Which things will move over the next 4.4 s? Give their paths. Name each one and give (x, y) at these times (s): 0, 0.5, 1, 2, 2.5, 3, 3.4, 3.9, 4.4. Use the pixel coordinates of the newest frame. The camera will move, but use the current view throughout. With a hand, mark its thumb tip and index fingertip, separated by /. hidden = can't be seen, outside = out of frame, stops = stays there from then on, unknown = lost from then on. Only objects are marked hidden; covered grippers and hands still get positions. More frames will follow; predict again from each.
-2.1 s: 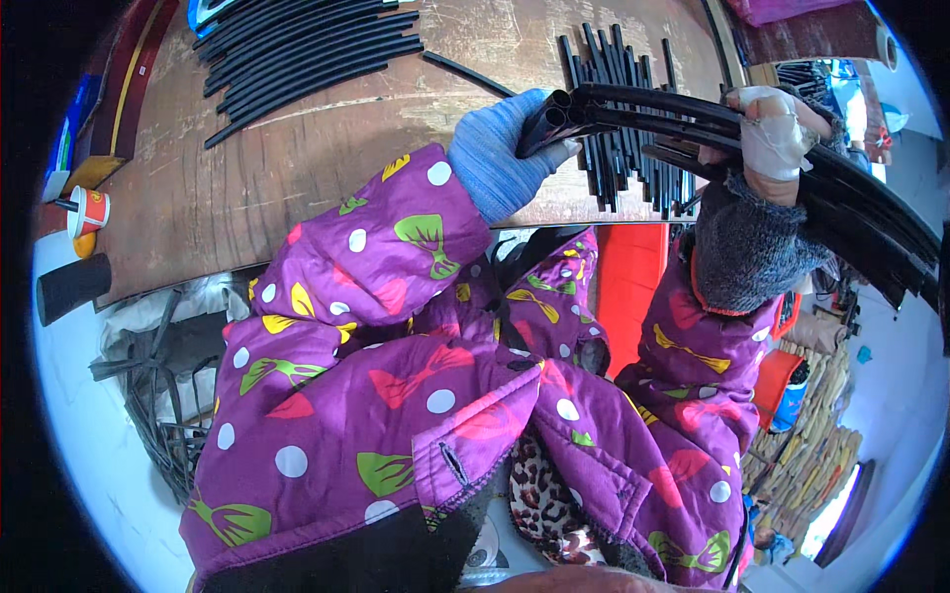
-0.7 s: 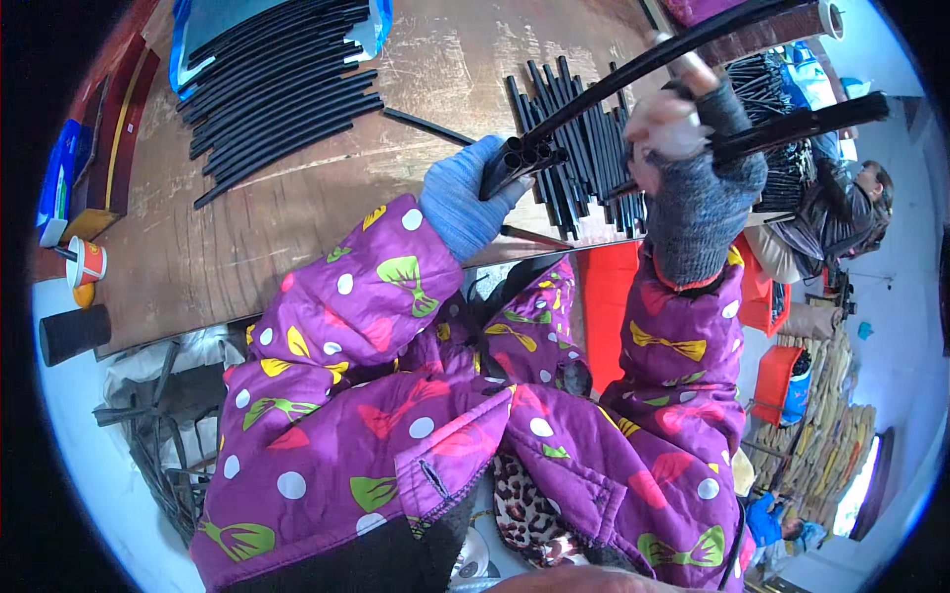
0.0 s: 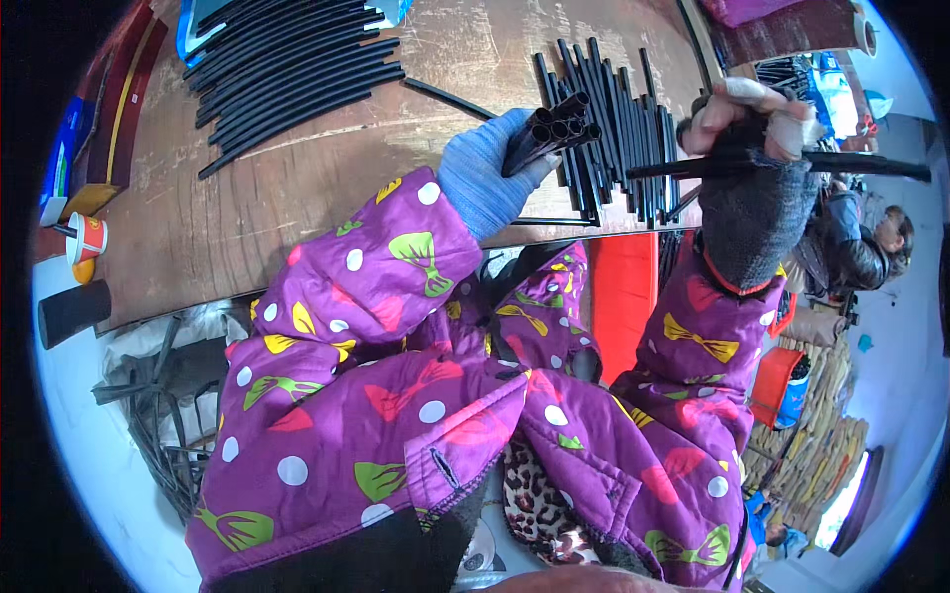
bundle of wide black tubes: (549, 130) (548, 134) (551, 143) (534, 134) (533, 142) (534, 146) (532, 140) (537, 148) (538, 151)
bundle of thin black tubes: (772, 165) (762, 169) (808, 130) (642, 138) (684, 116) (682, 125) (669, 102) (691, 132) (684, 136)
right hand: (799, 116)/(725, 79) (799, 137)/(726, 112) (853, 121)/(829, 65) (596, 188)/(598, 168) (591, 122)/(597, 94) (586, 131)/(593, 105) (581, 119)/(581, 96) (610, 123)/(621, 101) (604, 134)/(606, 114)

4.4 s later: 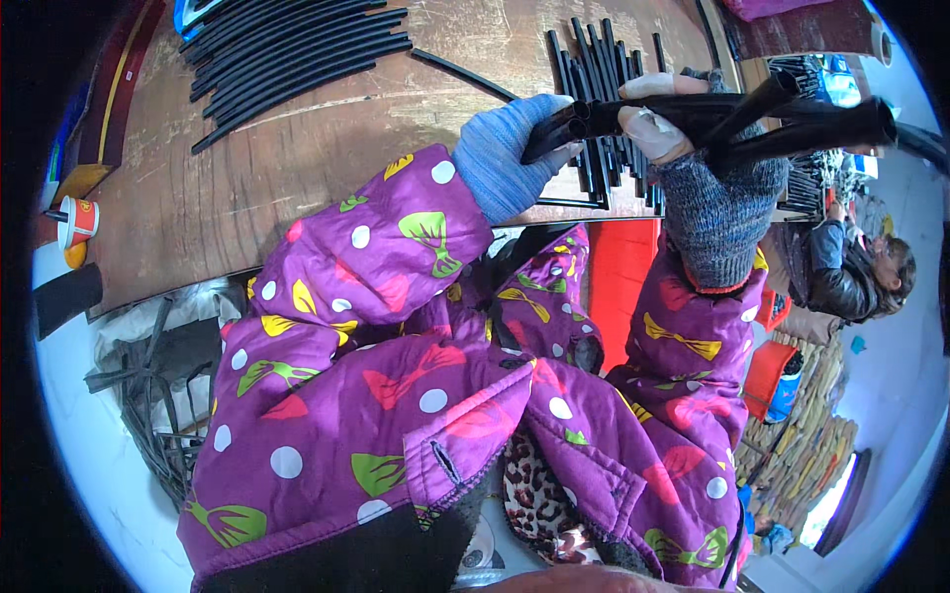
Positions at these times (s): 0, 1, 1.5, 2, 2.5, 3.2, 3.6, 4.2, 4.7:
bundle of thin black tubes: (727, 122) (792, 132) (806, 164) (789, 127) (792, 160) (755, 124) (674, 103) hidden hidden
thin black tube: (561, 202) (561, 202) (561, 202) (561, 202) (561, 202) (561, 202) (561, 202) (572, 185) (699, 157)
right hand: (641, 111)/(644, 89) (867, 94)/(793, 31) (895, 186)/(824, 110) (849, 117)/(779, 74) (866, 138)/(750, 52) (757, 82)/(713, 53) (711, 147)/(710, 106) (595, 197)/(597, 175) (714, 188)/(722, 170)

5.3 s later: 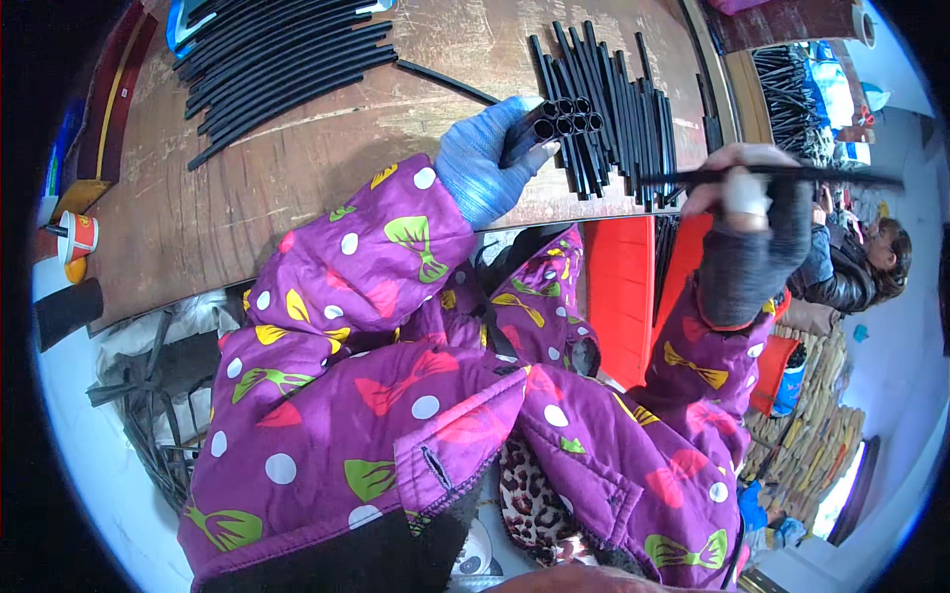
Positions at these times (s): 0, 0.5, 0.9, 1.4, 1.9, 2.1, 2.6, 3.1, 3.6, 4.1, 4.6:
bundle of wide black tubes: (546, 126) (548, 130) (548, 134) (556, 138) (550, 126) (551, 124) (551, 133) (565, 132) (553, 129) (556, 122) (646, 75)
thin black tube: (764, 175) (723, 132) (705, 129) (712, 120) (727, 97) (728, 99) (669, 78) hidden hidden hidden hidden
left hand: (543, 147)/(542, 113) (554, 153)/(550, 108) (547, 148)/(547, 110) (552, 147)/(553, 119) (551, 139)/(550, 113) (549, 140)/(547, 114) (540, 139)/(540, 112) (552, 153)/(556, 112) (541, 156)/(537, 117) (435, 120)/(434, 92) (415, 112)/(428, 97)
right hand: (745, 176)/(753, 152) (765, 135)/(741, 110) (740, 135)/(732, 101) (687, 131)/(695, 83) (679, 104)/(683, 75) (667, 105)/(682, 72) (598, 118)/(596, 82) (600, 162)/(630, 60) (497, 147)/(515, 68) (557, 101)/(554, 88) (766, 47)/(737, 1)

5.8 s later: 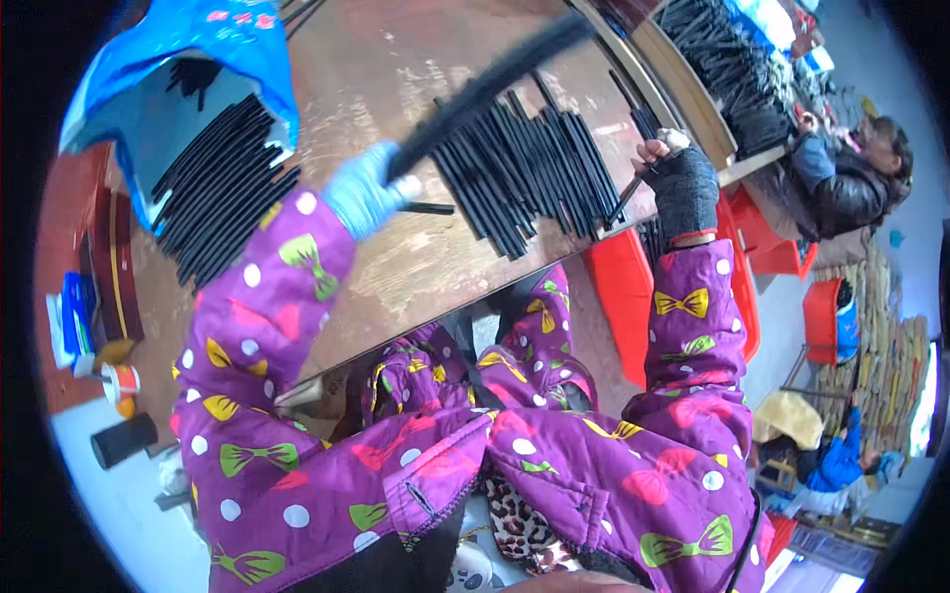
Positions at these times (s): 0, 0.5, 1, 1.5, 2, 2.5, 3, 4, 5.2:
bundle of wide black tubes: (468, 101) (449, 26) (458, 24) (439, 36) stops
short black tube: (625, 197) (641, 165) (643, 138) (573, 113) stops
wide black tube: hidden hidden hidden (669, 119) (571, 123) (532, 148) (533, 187) (431, 216) (479, 235)
thin black tube: hidden hidden hidden hidden (581, 140) (673, 153) (687, 174) (615, 268) (652, 225)
left hand: (412, 184)/(398, 165) (489, 31)/(467, 13) (489, 23)/(478, 2) (483, 38)/(481, 20) (573, 133)/(577, 132) (525, 161)/(534, 164) (516, 205)/(519, 184) (445, 259)/(455, 242) (433, 269)/(435, 245)
right hand: (673, 132)/(655, 132) (658, 138)/(665, 141) (660, 143)/(668, 135) (671, 135)/(677, 132) (584, 162)/(584, 165) (692, 142)/(669, 144) (723, 177)/(700, 168) (634, 256)/(623, 245) (691, 223)/(663, 214)

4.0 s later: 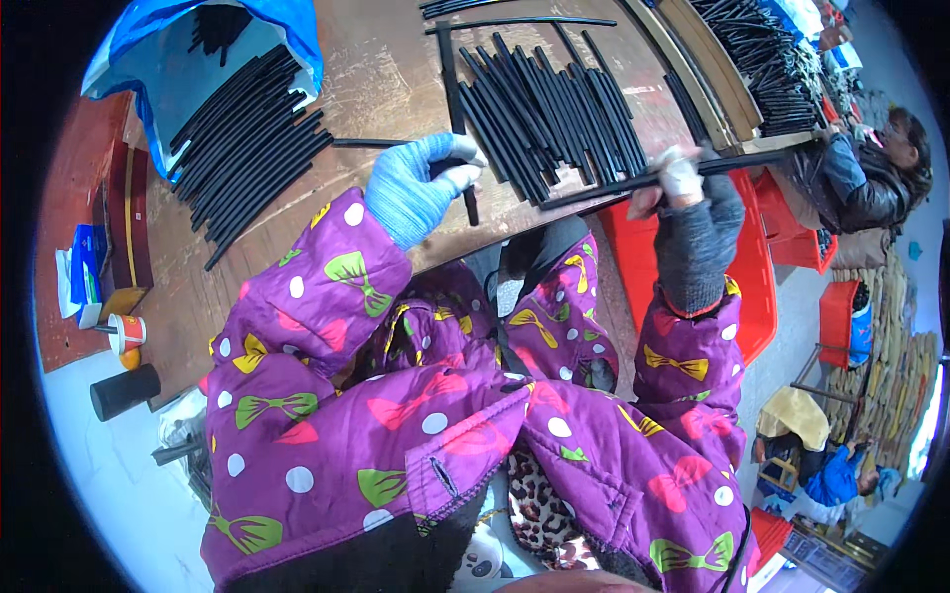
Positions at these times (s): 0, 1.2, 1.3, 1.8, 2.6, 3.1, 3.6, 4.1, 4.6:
wide black tube: (457, 126) (508, 151) (503, 154) (557, 172) (550, 145) (494, 168) (496, 119) (485, 184) (480, 171)
thin black tube: (661, 178) (698, 138) (694, 133) hidden hidden hidden hidden hidden hidden
left hand: (469, 173)/(481, 156) (455, 185)/(458, 161) (453, 184)/(458, 159) (494, 199)/(501, 176) (448, 189)/(461, 188) (395, 153)/(407, 167) (411, 184)/(431, 185) (410, 178)/(422, 181) (432, 206)/(449, 210)
right hand: (682, 162)/(668, 155) (740, 135)/(708, 128) (734, 127)/(703, 124) (621, 154)/(627, 112) (602, 122)/(598, 106) (518, 135)/(530, 128) (566, 46)/(566, 47) (507, 118)/(523, 119) (532, 111)/(539, 107)

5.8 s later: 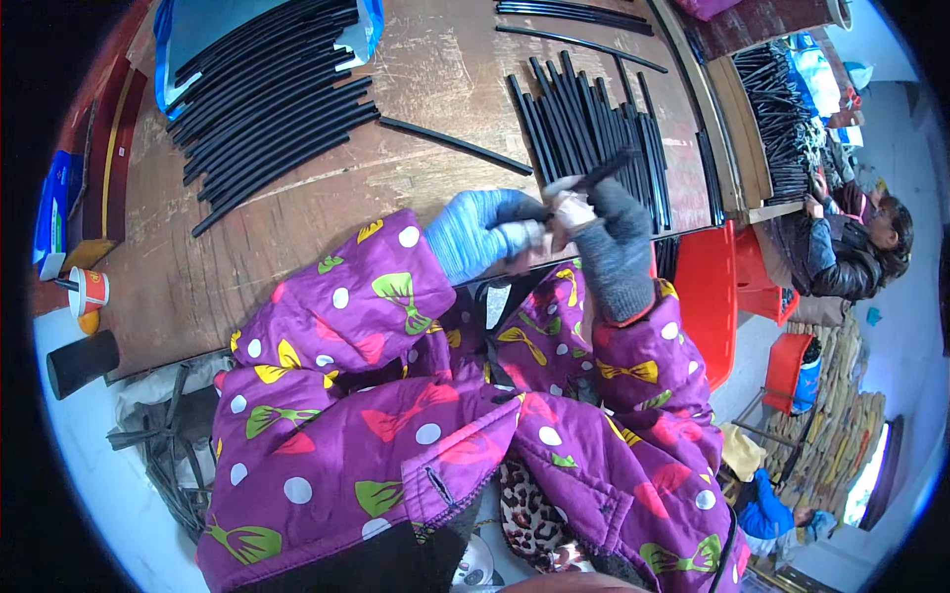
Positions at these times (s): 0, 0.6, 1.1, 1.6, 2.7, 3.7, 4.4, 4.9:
wide black tube: (572, 193) (551, 166) (570, 155) (567, 150) (555, 134) (490, 93) (439, 52) (427, 52)
left hand: (534, 225)/(538, 212) (552, 173)/(556, 188) (569, 163)/(568, 175) (567, 157)/(565, 169) (550, 152)/(554, 158) (495, 99)/(503, 108) (438, 53)/(451, 58) (433, 47)/(450, 51)
right hand: (575, 195)/(566, 189) (679, 165)/(680, 171) (694, 139)/(698, 139) (697, 139)/(700, 133) (625, 19)/(625, 16) outside outside outside

